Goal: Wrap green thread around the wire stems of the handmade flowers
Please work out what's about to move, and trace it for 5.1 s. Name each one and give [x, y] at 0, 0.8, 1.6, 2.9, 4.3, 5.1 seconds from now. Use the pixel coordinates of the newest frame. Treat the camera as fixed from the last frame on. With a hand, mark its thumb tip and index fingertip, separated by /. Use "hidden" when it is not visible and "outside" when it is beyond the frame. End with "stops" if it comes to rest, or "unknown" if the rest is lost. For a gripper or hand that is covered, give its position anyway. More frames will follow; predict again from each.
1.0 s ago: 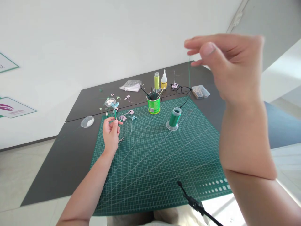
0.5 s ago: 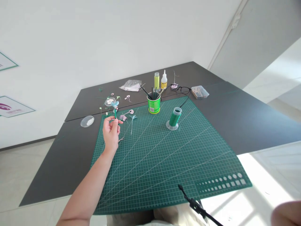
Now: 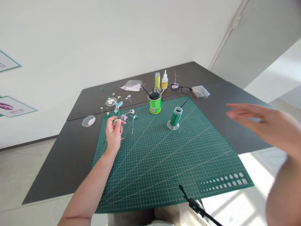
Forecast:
light blue flower on a green-wrapped stem: [119, 113] [138, 121] [145, 126] [159, 144] [146, 126] [147, 136]
left hand: [121, 119]/[118, 119] [138, 127]/[136, 127] [144, 134]/[142, 131] [152, 147]/[153, 149] [142, 131]/[142, 130] [147, 137]/[148, 138]

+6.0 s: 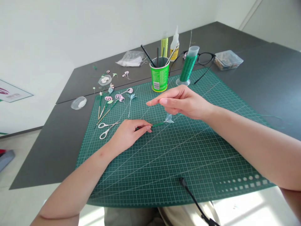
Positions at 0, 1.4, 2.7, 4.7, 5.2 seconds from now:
light blue flower on a green-wrapped stem: [157, 124] [158, 127] [156, 121] [145, 107] [147, 109]
left hand: [150, 126]/[153, 132] [151, 131]/[148, 130] [148, 125]/[148, 122] [139, 112]/[142, 111] [141, 114]/[145, 113]
right hand: [158, 101]/[146, 106] [152, 103]/[147, 105] [152, 108]/[148, 112] unknown

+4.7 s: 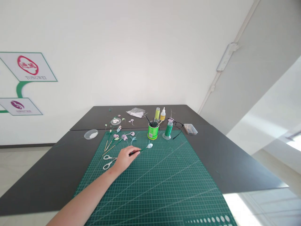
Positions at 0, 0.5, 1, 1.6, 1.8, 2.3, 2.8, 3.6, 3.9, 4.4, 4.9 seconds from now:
light blue flower on a green-wrapped stem: [143, 149] [144, 150] [142, 147] [145, 141] [148, 141] [144, 140] [144, 138] [149, 138] [148, 143] stops
left hand: [139, 152]/[141, 151] [140, 153]/[143, 153] [138, 151]/[140, 151] [142, 145]/[143, 145] [146, 145]/[146, 144] [140, 144]/[142, 144] [139, 142]/[142, 141] [145, 139]/[144, 142] [140, 142]/[142, 148] [139, 141]/[137, 150] [139, 143]/[138, 149]

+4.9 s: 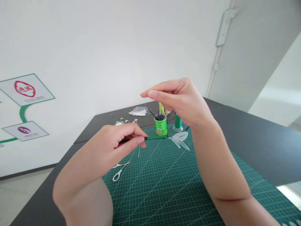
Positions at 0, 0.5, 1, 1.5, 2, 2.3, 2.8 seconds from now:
light blue flower on a green-wrapped stem: [156, 137] [151, 128] [154, 137] [153, 132] [140, 108] [131, 101] [142, 116]
left hand: [143, 137]/[144, 147] [139, 130]/[140, 134] [142, 138]/[143, 142] [138, 135]/[139, 139] [126, 120]/[128, 114] [121, 109]/[121, 102] [134, 120]/[136, 120]
right hand: [147, 93]/[141, 97] [143, 98]/[139, 100] [142, 97]/[138, 99] [141, 99]/[137, 100] [137, 115]/[135, 114] [143, 135]/[139, 136] [160, 149]/[149, 149]

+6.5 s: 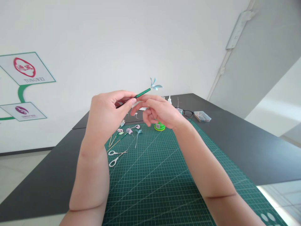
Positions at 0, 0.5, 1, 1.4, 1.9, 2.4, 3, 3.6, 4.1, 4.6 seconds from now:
light blue flower on a green-wrapped stem: [142, 94] [141, 95] [150, 119] [155, 126] [157, 128] [155, 120] [136, 92] [146, 116] [149, 127] [151, 132]
left hand: [134, 101]/[138, 97] [134, 103]/[136, 99] [145, 120]/[147, 123] [146, 127]/[147, 130] [143, 129]/[146, 132] [142, 121]/[140, 122] [131, 103]/[132, 95] [139, 118]/[140, 121] [142, 129]/[143, 133] [137, 134]/[138, 139]
right hand: [140, 104]/[132, 104] [141, 108]/[135, 110] [156, 99]/[147, 106] [157, 91]/[148, 97] [154, 94]/[146, 97] [149, 100]/[145, 104] [150, 136]/[143, 141] [163, 124]/[148, 129] [154, 102]/[142, 103] [152, 103]/[140, 105]

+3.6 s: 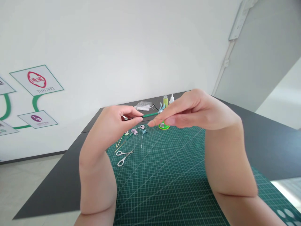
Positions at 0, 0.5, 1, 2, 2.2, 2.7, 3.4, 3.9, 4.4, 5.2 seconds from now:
light blue flower on a green-wrapped stem: [149, 116] [152, 126] [155, 131] [134, 89] [136, 88] [142, 91] [154, 114] [167, 139] [157, 112] [155, 117]
left hand: [142, 119]/[143, 121] [145, 129]/[146, 132] [141, 133]/[142, 138] [129, 101]/[131, 97] [131, 100]/[132, 97] [137, 101]/[140, 97] [148, 119]/[151, 117] [157, 140]/[155, 144] [143, 118]/[143, 119] [146, 121]/[146, 125]
right hand: [164, 122]/[150, 128] [155, 102]/[143, 104] [152, 103]/[142, 106] [158, 94]/[147, 100] [164, 83]/[157, 88] [151, 111]/[136, 92] [160, 118]/[160, 131] [160, 89]/[154, 95] [148, 99]/[147, 105] [170, 146]/[157, 148]

